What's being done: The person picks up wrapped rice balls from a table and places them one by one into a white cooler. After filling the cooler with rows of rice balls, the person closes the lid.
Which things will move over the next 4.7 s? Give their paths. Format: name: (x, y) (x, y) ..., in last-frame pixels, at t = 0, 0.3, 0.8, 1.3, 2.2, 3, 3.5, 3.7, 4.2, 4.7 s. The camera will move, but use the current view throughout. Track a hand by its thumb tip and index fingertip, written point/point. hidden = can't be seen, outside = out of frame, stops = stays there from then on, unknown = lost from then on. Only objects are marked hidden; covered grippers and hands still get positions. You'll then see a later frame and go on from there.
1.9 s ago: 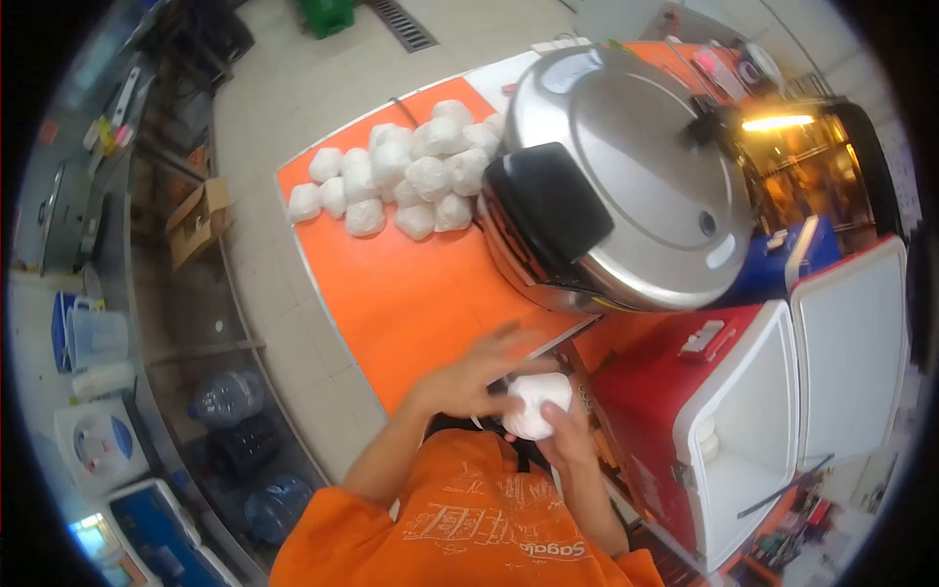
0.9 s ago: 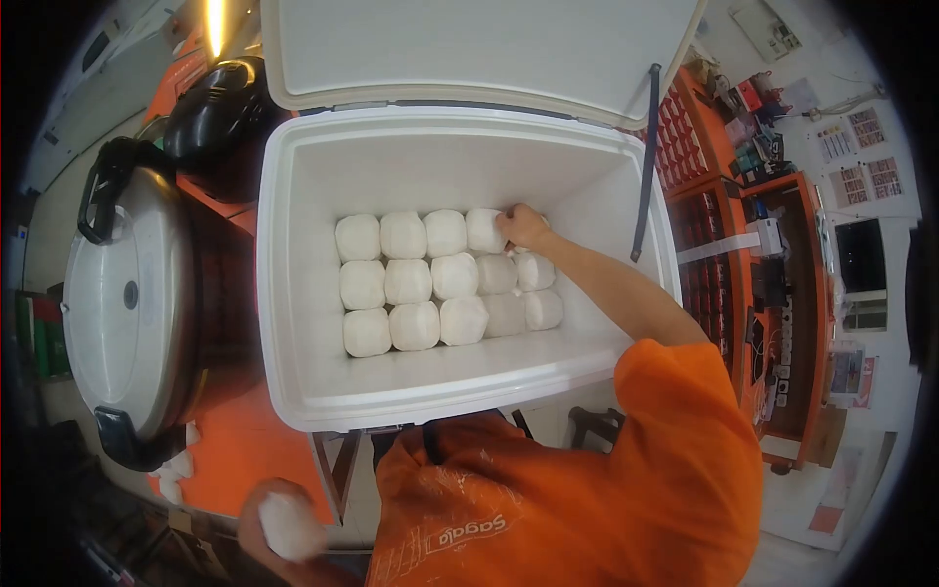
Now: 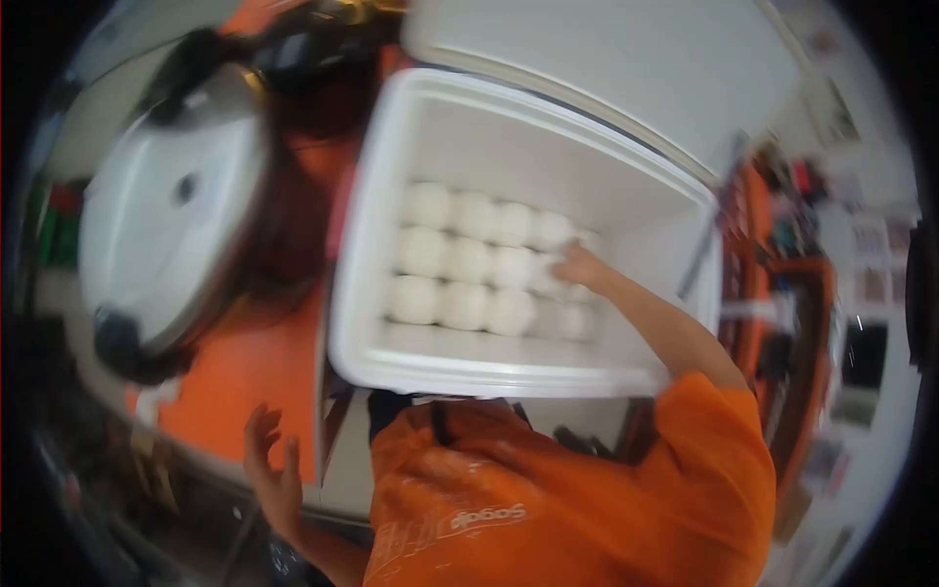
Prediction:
white wrapped rice ball: (178, 361) (178, 361) (243, 400) (432, 458) hidden hidden hidden hidden (547, 317) (547, 317)
white wrapped rice ball: hidden hidden (180, 353) (218, 349) (591, 278) hidden hidden hidden (588, 241) (588, 241)
white wrapped rice ball: hidden hidden (174, 353) (174, 353) (174, 353) (174, 353) (282, 393) (292, 417) (601, 296) (587, 290)
white wrapped rice ball: hidden hidden hidden hidden hidden hidden (153, 355) (153, 355) (208, 394) (435, 444)
left hand: (290, 436)/(266, 407) (198, 370)/(170, 378) (255, 397)/(237, 401) (229, 336)/(211, 331) (608, 341)/(588, 236) (195, 370)/(166, 376) (278, 421)/(244, 399) (188, 374)/(156, 371) (202, 381)/(200, 376) (431, 397)/(402, 357)
right hand: (557, 271)/(569, 246) (572, 261)/(573, 243) (264, 430)/(266, 393) (455, 489)/(436, 384) (601, 277)/(563, 256) (594, 204)/(599, 193) (261, 415)/(261, 380) (277, 432)/(274, 401) (603, 300)/(613, 278) (597, 248)/(560, 247)

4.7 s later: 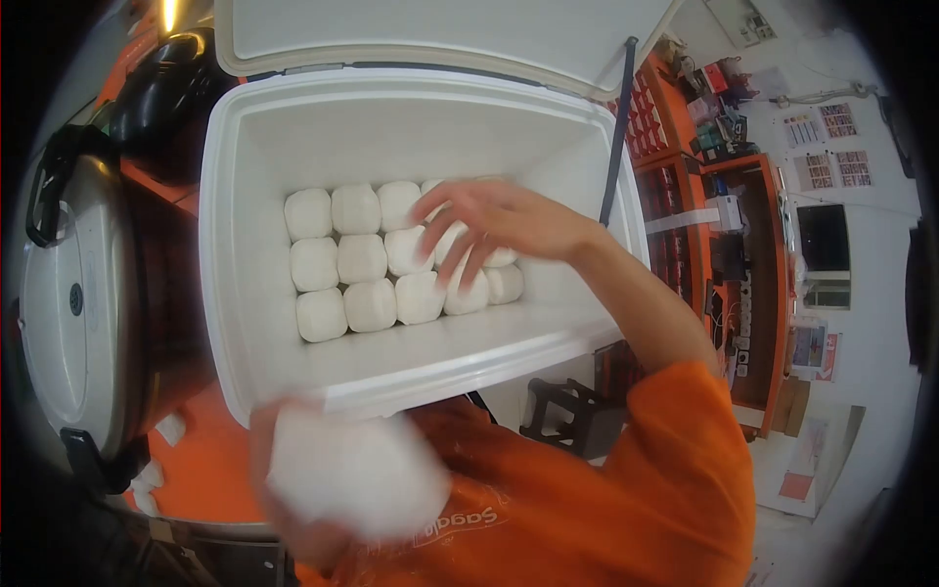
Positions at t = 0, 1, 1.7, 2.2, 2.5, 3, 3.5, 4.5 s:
white wrapped rice ball: (357, 473) hidden hidden (501, 291) stops
white wrapped rice ball: hidden (160, 435) (239, 522) (423, 205) (308, 206) stops
white wrapped rice ball: hidden hidden hidden (144, 475) (223, 524) (284, 296) (342, 242) hidden
white wrapped rice ball: (150, 477) (150, 477) hidden hidden hidden hidden hidden (222, 539)
left hand: (315, 439)/(286, 400) (181, 444)/(149, 434) (142, 460)/(132, 460) (129, 473)/(126, 474) (204, 540)/(197, 499) (302, 332)/(231, 208) (211, 506)/(181, 494) (151, 491)/(136, 494)
right hand: (449, 221)/(421, 226) (258, 470)/(236, 452) (252, 541)/(223, 502) (411, 211)/(430, 180) (311, 208)/(313, 199) (284, 306)/(262, 269) (321, 244)/(336, 210) (249, 562)/(206, 495)

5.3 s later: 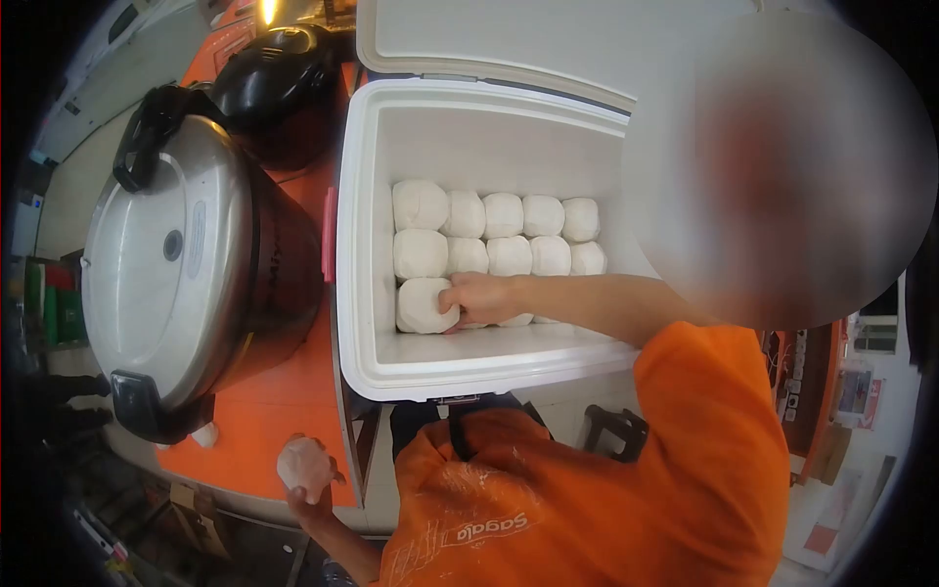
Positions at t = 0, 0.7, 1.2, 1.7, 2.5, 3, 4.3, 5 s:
white wrapped rice ball: (304, 467) (473, 200) hidden hidden (470, 202) stops
white wrapped rice ball: hidden hidden (199, 431) (289, 474) (467, 250) stops
white wrapped rice ball: hidden hidden (175, 405) (175, 405) (293, 482) (504, 286) hidden (479, 301)
white wrapped rice ball: hidden hidden hidden hidden hidden hidden (298, 446) (519, 210)
white wrapped rice ball: hidden hidden hidden hidden hidden hidden (140, 419) (263, 450)
left hand: (302, 488)/(298, 439) (469, 481)/(438, 412) (212, 424)/(188, 432) (198, 428)/(175, 400) (321, 477)/(297, 452) (500, 348)/(457, 249) (228, 442)/(199, 418) (261, 438)/(260, 432)
right hand: (438, 306)/(432, 303) (482, 190)/(479, 191) (403, 206)/(409, 190) (284, 482)/(288, 440) (469, 248)/(464, 242) (500, 294)/(476, 266) (290, 449)/(289, 424) (526, 222)/(523, 189)

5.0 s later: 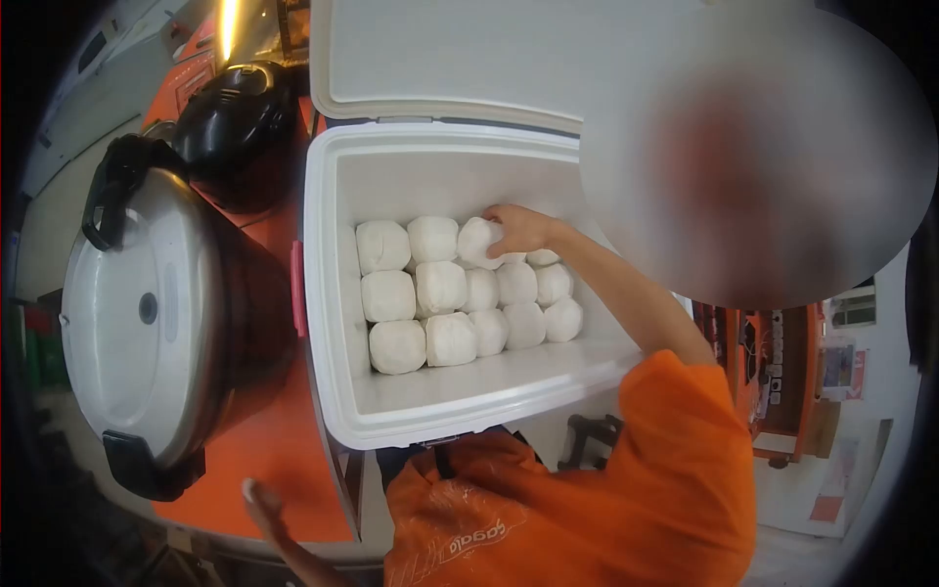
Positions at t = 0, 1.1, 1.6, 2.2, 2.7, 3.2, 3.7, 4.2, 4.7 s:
white wrapped rice ball: (255, 495) (491, 290) hidden hidden (486, 285) stops
white wrapped rice ball: (157, 465) (157, 465) (157, 465) (279, 479) (431, 482) (491, 332) stops
white wrapped rice ball: (152, 485) (152, 485) (152, 485) (152, 485) (173, 473) (354, 525) (540, 250) (519, 242) (517, 242)
left hand: (252, 484)/(250, 477) (384, 518)/(346, 479) (180, 452)/(154, 466) (267, 507)/(244, 494) (173, 463)/(165, 470) (347, 543)/(356, 511) (568, 402)/(544, 321) (320, 532)/(297, 513) (314, 523)/(300, 511)
right hand: (489, 254)/(484, 220) (491, 281)/(496, 265) (418, 332)/(407, 302) (260, 482)/(260, 468) (449, 500)/(446, 406) (498, 327)/(491, 331) (540, 248)/(536, 228) (518, 230)/(533, 218) (535, 254)/(521, 219)

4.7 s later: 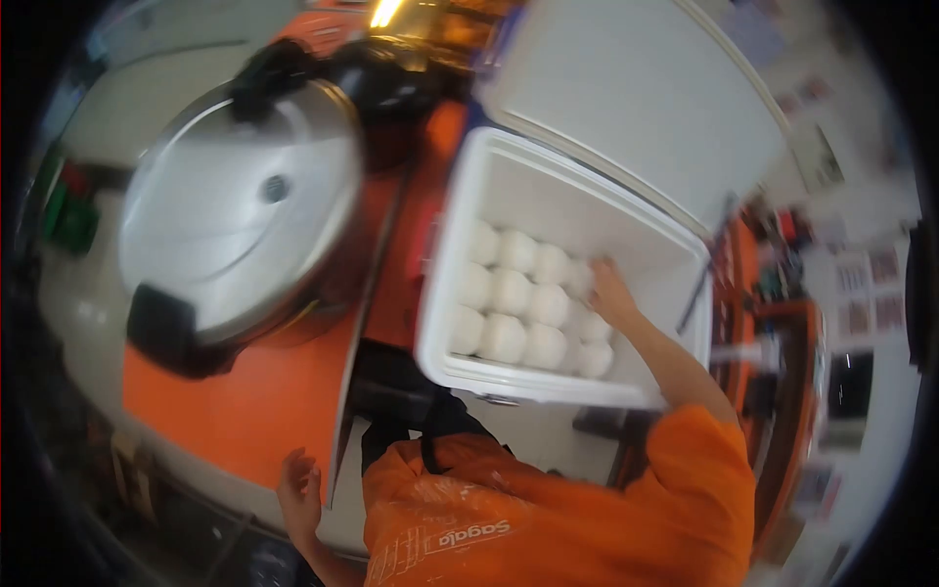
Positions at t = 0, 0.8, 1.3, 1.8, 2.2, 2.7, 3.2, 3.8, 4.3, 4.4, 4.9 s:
white wrapped rice ball: hidden (180, 354) (329, 447) (591, 314) (579, 312) stops
white wrapped rice ball: (162, 307) (162, 307) (169, 345) (179, 387) (542, 458) (586, 352) (589, 330) hidden hidden hidden (584, 352)
white wrapped rice ball: (183, 319) (183, 319) (183, 319) (183, 319) (183, 319) (183, 319) (183, 319) (183, 319) (261, 419) (287, 433) (648, 292)
white wrapped rice ball: (190, 304) (190, 304) (190, 304) (190, 304) (190, 304) (190, 304) (190, 304) (190, 304) (190, 304) (190, 304) (307, 342)
left hand: (314, 466)/(303, 450) (185, 353)/(174, 349) (187, 282)/(170, 266) (167, 362)/(159, 355) (505, 505)/(510, 433) (573, 426)/(572, 362) (210, 378)/(190, 368) (216, 367)/(195, 362) (264, 434)/(250, 387) (235, 385)/(215, 358) (205, 331)/(190, 323)
right hand: (593, 293)/(592, 261) (284, 428)/(285, 412) (324, 476)/(324, 425) (595, 316)/(608, 290) (589, 304)/(588, 307) (593, 352)/(587, 338) (598, 346)/(591, 322) (287, 425)/(288, 419) (264, 420)/(269, 414) (293, 439)/(293, 430) (646, 287)/(654, 273)

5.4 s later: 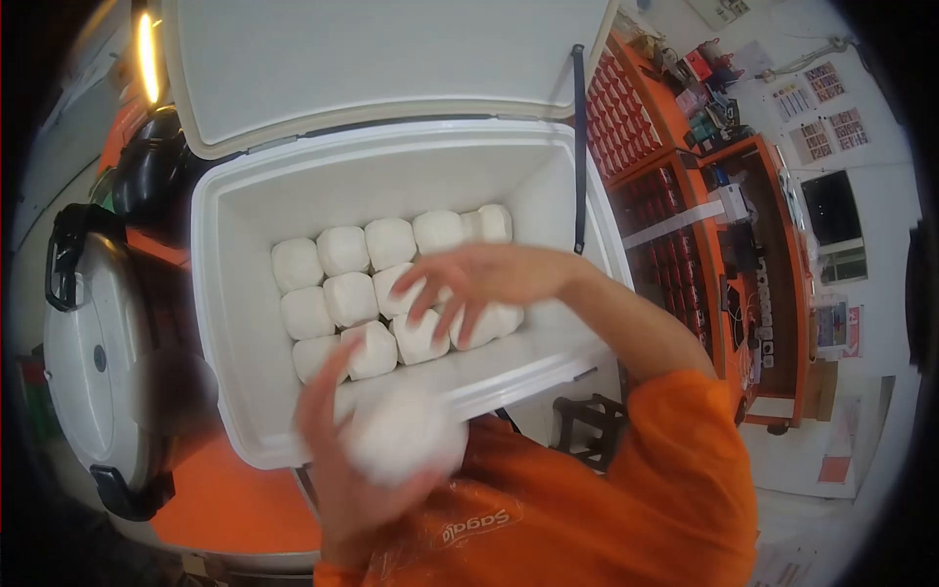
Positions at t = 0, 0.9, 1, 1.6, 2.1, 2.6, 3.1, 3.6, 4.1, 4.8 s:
white wrapped rice ball: (403, 434) hidden hidden hidden (499, 263) (499, 263) hidden hidden hidden hidden
white wrapped rice ball: (133, 450) (133, 450) (135, 455) (232, 515) (479, 320) (460, 347) (438, 376) hidden hidden hidden
white wrapped rice ball: (127, 411) (127, 411) (127, 411) (127, 411) (161, 451) (295, 548) (280, 270) hidden hidden (243, 298)
white wrapped rice ball: (116, 416) (116, 416) (116, 416) (116, 416) hidden hidden hidden (124, 421) (179, 473) (329, 332)
left hand: (439, 451)/(374, 373) (174, 481)/(158, 486) (150, 458)/(133, 465) (221, 538)/(195, 504) (172, 441)/(157, 429) (342, 536)/(282, 492) (349, 541)/(309, 506) (134, 434)/(119, 441) (173, 483)/(169, 479) (170, 444)/(167, 441)
right hand: (431, 300)/(408, 294) (455, 224)/(450, 213) (337, 327)/(341, 317) (225, 511)/(229, 491) (495, 357)/(490, 285) (428, 365)/(415, 330) (289, 279)/(267, 244) (195, 352)/(195, 337) (190, 514)/(184, 487) (296, 352)/(318, 296)

